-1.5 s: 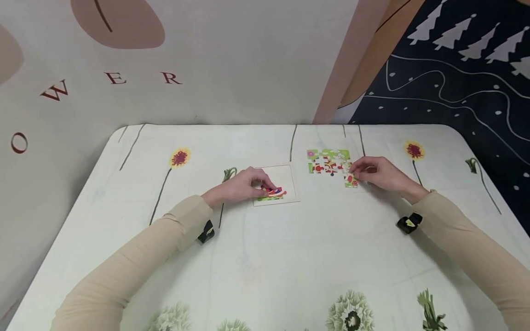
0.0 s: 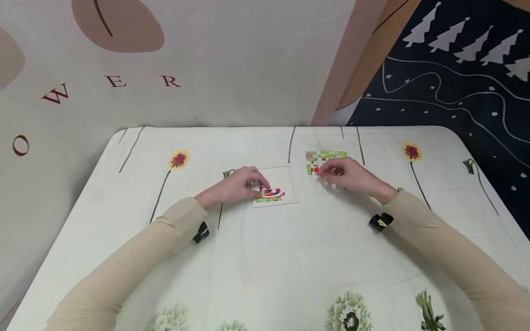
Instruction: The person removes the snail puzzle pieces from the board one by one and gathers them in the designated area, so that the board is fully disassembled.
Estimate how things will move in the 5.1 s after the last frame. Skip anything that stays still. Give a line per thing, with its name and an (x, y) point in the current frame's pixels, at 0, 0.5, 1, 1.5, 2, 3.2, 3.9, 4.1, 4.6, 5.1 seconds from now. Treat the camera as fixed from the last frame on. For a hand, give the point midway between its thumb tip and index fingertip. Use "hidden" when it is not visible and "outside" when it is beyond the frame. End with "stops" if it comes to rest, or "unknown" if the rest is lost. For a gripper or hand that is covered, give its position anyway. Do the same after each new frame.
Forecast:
puzzle piece with red and purple snail shell stripes: (275, 194) (275, 194) (275, 194) (275, 194) (274, 194) (291, 191) (314, 186) (319, 184) (328, 183) (332, 182)
right hand: (315, 177) (295, 182) (278, 188) (273, 192) (272, 190) (290, 186) (312, 180) (318, 179) (326, 177) (330, 177)

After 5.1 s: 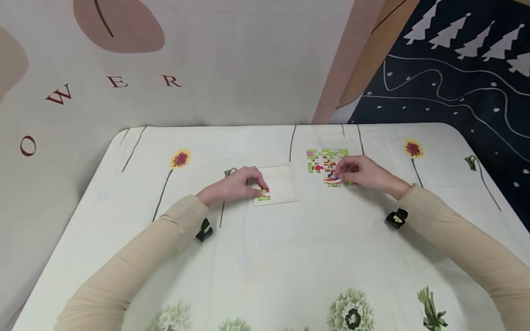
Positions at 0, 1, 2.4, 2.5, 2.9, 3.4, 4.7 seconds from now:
left hand: (257, 193) (257, 193) (247, 183) stops
right hand: (331, 175) (330, 176) (294, 177) (290, 177) (272, 181) (259, 183) (256, 186)

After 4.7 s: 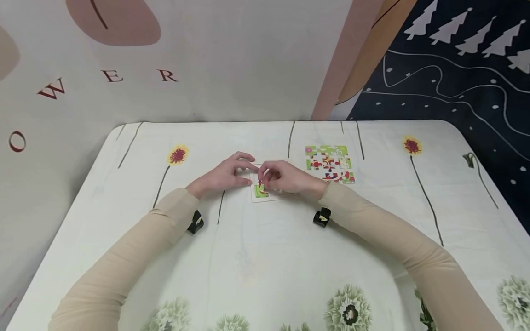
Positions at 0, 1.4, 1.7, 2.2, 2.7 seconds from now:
green corner puzzle piece with yellow snail body: (261, 190) (290, 182) (299, 180) (313, 179) (315, 179)
right hand: (255, 183) (286, 173) (295, 171) (307, 170) (311, 172)

